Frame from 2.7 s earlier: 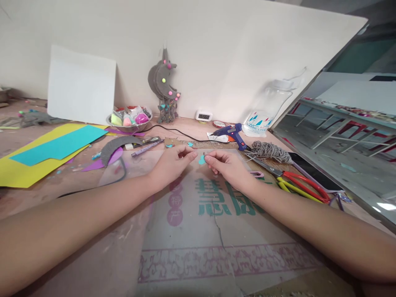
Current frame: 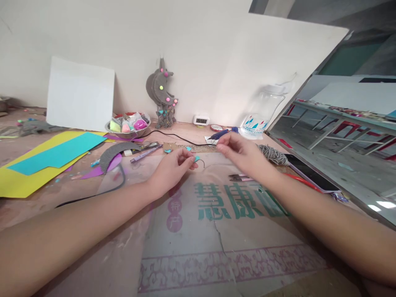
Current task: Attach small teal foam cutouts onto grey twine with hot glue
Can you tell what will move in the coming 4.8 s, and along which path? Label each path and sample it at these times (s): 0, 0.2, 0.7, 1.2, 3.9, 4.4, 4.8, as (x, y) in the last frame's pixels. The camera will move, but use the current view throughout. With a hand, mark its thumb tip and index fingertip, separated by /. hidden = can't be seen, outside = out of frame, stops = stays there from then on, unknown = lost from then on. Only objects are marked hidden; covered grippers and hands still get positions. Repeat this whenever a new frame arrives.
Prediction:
small teal foam cutout: (197, 158) (197, 159) (198, 160) (196, 159) (192, 153) stops
blue hot glue gun: (225, 133) (225, 133) (227, 137) (248, 128) (229, 163) stops
right hand: (218, 146)/(221, 148) (253, 118)/(254, 122) (229, 149)/(228, 142) (235, 138)/(234, 144) (219, 170)/(224, 168) stops

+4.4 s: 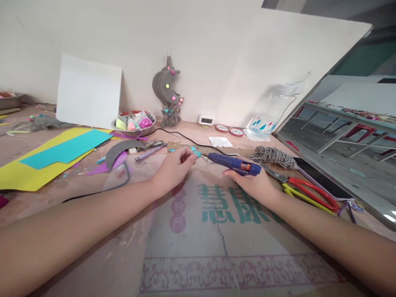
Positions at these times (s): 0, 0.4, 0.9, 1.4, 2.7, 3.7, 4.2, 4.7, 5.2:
small teal foam cutout: (197, 153) (198, 153) (199, 152) (200, 157) (201, 161) (203, 159) (205, 160) (205, 161) (206, 163)
blue hot glue gun: (236, 164) (237, 164) (244, 149) (233, 129) (232, 135) stops
left hand: (197, 154)/(193, 162) (197, 154)/(194, 161) (197, 153)/(195, 161) (199, 158)/(198, 161) (198, 158)/(197, 164) (204, 163)/(202, 163) (204, 162)/(204, 168) (205, 166)/(201, 176) (205, 167)/(195, 180)
right hand: (224, 171)/(229, 167) (225, 171)/(228, 167) (235, 155)/(235, 162) (229, 135)/(232, 137) (210, 164)/(207, 168) (211, 162)/(209, 163) (210, 165)/(205, 167) stops

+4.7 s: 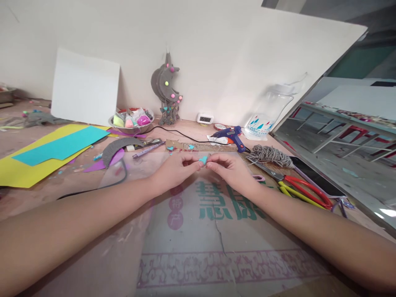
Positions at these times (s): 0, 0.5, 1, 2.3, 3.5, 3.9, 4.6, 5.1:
small teal foam cutout: (204, 159) (204, 161) (203, 168) (205, 170) (203, 170) (204, 169) (203, 172) (206, 163)
left hand: (203, 164)/(199, 174) (203, 165)/(193, 178) (196, 166)/(204, 159) (195, 166)/(197, 172) (204, 162)/(203, 167) (203, 163)/(202, 169) stops

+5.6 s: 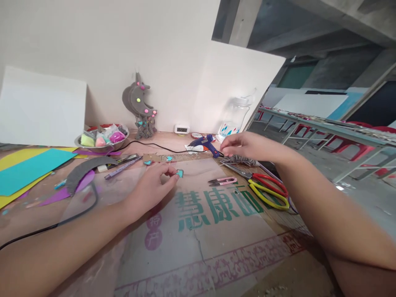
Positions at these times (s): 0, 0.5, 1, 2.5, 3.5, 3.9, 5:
small teal foam cutout: (180, 173) (179, 171) (175, 167) stops
bundle of grey twine: (240, 158) (238, 151) (230, 150) hidden (219, 144) (244, 150) (266, 147)
left hand: (177, 175)/(175, 180) (177, 172)/(177, 176) (173, 168)/(173, 171) stops
right hand: (223, 152)/(222, 153) (240, 154)/(234, 144) (244, 139)/(243, 138) unknown

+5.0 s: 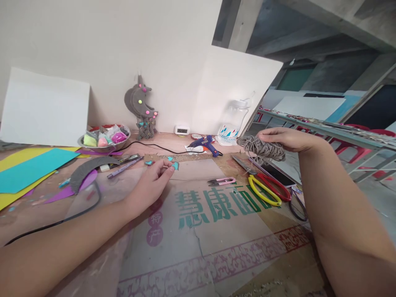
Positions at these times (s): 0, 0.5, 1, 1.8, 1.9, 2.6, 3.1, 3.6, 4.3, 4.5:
small teal foam cutout: (176, 166) (176, 166) (176, 167) (169, 160) (170, 160) (171, 161) (176, 165) (179, 171) stops
bundle of grey twine: (264, 148) (243, 171) (235, 143) (223, 146) stops
left hand: (174, 167)/(173, 171) (174, 167)/(174, 171) (174, 167)/(174, 172) (170, 161)/(168, 167) (170, 161)/(169, 167) (171, 164)/(170, 169) (173, 166)/(173, 172) (175, 172)/(177, 178) stops
right hand: (256, 138)/(255, 143) (253, 167)/(246, 163) (243, 143)/(244, 137) (223, 162)/(221, 163) (231, 153)/(232, 155) (266, 112)/(249, 114) (195, 159)/(198, 165) (181, 171)/(180, 171) (183, 170)/(184, 176) (186, 164)/(185, 173)

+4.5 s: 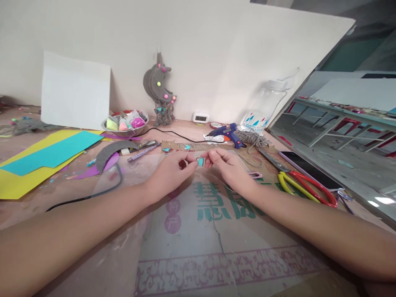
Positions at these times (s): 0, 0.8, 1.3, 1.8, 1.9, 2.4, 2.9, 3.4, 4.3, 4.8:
blue hot glue gun: (226, 131) (226, 131) (226, 131) (226, 131) (226, 131) (226, 131) (226, 131) (226, 131) (226, 128) (230, 119)
right hand: (209, 153)/(206, 163) (206, 162)/(206, 165) (205, 160)/(202, 162) (202, 159)/(202, 163) (202, 158)/(202, 164) (202, 158)/(201, 164) (201, 160)/(202, 165) (238, 138)/(244, 141) (222, 137)/(223, 139) (223, 129)/(222, 130)

